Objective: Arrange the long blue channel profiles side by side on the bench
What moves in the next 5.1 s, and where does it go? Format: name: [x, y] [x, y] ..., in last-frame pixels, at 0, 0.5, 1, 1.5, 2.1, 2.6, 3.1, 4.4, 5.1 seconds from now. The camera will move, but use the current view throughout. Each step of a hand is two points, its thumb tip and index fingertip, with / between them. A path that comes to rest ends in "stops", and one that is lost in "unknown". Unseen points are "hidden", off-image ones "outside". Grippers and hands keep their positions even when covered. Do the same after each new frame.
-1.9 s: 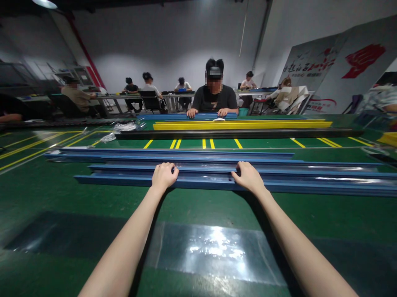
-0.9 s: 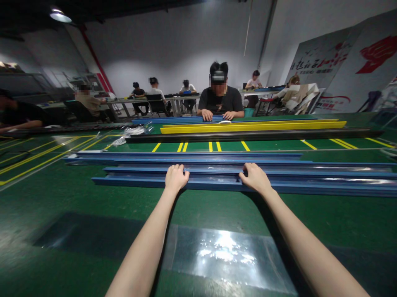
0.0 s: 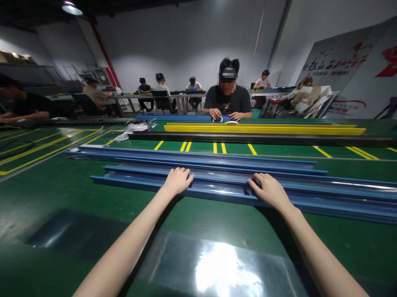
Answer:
long blue channel profile: [189, 159] [187, 157] [188, 158] [206, 151] [207, 165] [207, 201] [188, 211] [181, 203] [173, 195]
left hand: [193, 175]/[188, 177] [211, 164]/[210, 153] [207, 168]/[207, 153] [207, 161]/[206, 143] [204, 176]/[202, 153] [204, 212]/[204, 181] [206, 224]/[207, 193] [180, 187]/[179, 193] [181, 182]/[180, 186]
right hand: [249, 180]/[252, 184] [233, 165]/[234, 157] [230, 168]/[234, 157] [232, 157]/[237, 144] [238, 172]/[247, 155] [245, 211]/[255, 190] [245, 228]/[254, 202] [238, 223]/[246, 202] [235, 215]/[242, 193]

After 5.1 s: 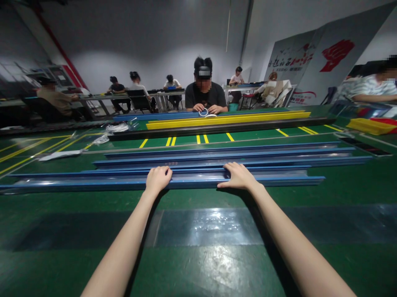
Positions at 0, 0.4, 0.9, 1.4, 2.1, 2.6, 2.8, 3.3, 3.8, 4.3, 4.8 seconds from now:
long blue channel profile: [164, 179] [162, 178] [163, 184] [172, 189] [165, 190] [159, 188] [152, 186] [142, 186] [140, 184] stops
left hand: [170, 170]/[170, 174] [170, 169]/[170, 174] [169, 172]/[170, 176] [168, 177]/[168, 181] [236, 183]/[233, 181] [228, 176]/[226, 182] [218, 173]/[216, 179] [198, 170]/[197, 176] [209, 173]/[207, 177] [217, 171]/[213, 175] [215, 171]/[212, 174]
right hand: [219, 188]/[223, 171] [218, 186]/[223, 169] [219, 191]/[225, 172] [246, 181]/[248, 180] [263, 177]/[261, 182] [251, 180]/[249, 181] [252, 181]/[250, 176] [250, 191]/[256, 174] [241, 188]/[248, 173] [232, 185]/[241, 170] [232, 184]/[239, 169]

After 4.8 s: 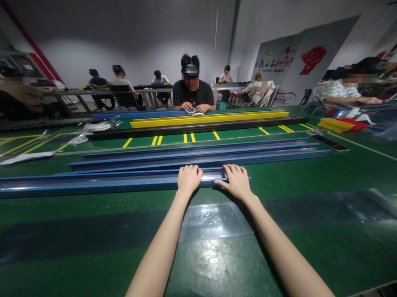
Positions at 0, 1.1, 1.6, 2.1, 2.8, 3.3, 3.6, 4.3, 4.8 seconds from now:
long blue channel profile: [118, 183] [117, 185] [123, 183] [125, 183] [127, 181] [127, 181] [127, 181] [131, 182] [124, 183]
clear plastic film strip: [205, 221] [205, 221] [206, 222] [207, 220] [207, 196] [208, 191] [205, 191] [209, 179] [205, 179]
left hand: [199, 169]/[197, 172] [199, 170]/[198, 173] [199, 170]/[198, 172] [199, 170]/[198, 173] [210, 168]/[211, 172] [199, 187]/[201, 185] [189, 177]/[191, 179] [196, 168]/[200, 170] [200, 168]/[200, 169]
right hand: [215, 180]/[223, 167] [226, 182]/[225, 171] [223, 212]/[225, 203] [222, 211]/[224, 205] [226, 183]/[227, 185] [246, 172]/[244, 174] [253, 169]/[252, 170] [223, 182]/[221, 172] [225, 180]/[223, 171]

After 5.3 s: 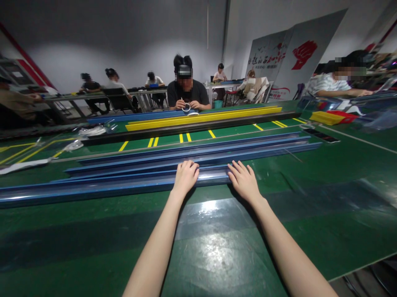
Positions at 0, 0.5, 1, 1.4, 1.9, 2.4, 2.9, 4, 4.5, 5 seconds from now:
long blue channel profile: [117, 186] [119, 187] [119, 188] [120, 187] [121, 187] [121, 187] [123, 186] stops
clear plastic film strip: [200, 175] [191, 174] [183, 176] [174, 177] [168, 178] [159, 178] [156, 179] [142, 179] [143, 180] [135, 180]
left hand: [198, 169]/[199, 168] [211, 173]/[209, 167] [216, 178]/[215, 172] [208, 171]/[205, 169] [209, 174]/[211, 171] [205, 170]/[202, 172] [210, 173]/[210, 172] [202, 171]/[204, 169] [207, 178]/[216, 172] [201, 173]/[204, 171]
right hand: [229, 174]/[228, 166] [234, 170]/[236, 166] [219, 179]/[218, 171] [233, 170]/[234, 167] [224, 177]/[220, 171] [232, 171]/[233, 168] [225, 175]/[224, 170] [235, 170]/[234, 167] [223, 177]/[222, 171] [231, 172]/[232, 168]

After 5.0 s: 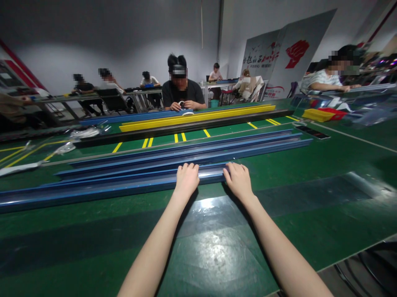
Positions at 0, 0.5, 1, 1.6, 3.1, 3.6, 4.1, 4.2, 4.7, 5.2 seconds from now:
left hand: [195, 172]/[198, 170] [206, 175]/[209, 170] [199, 170]/[197, 171] [210, 176]/[208, 171] [208, 182]/[210, 174] [208, 182]/[209, 174] [209, 182]/[209, 176] [208, 182]/[209, 176] stops
right hand: [225, 170]/[225, 167] [218, 175]/[217, 170] [221, 172]/[221, 168] [232, 166]/[230, 163] [240, 167]/[237, 175] [240, 166]/[236, 174] [241, 166]/[239, 173] [242, 165]/[239, 172] [238, 165]/[236, 166] [237, 166]/[236, 169]

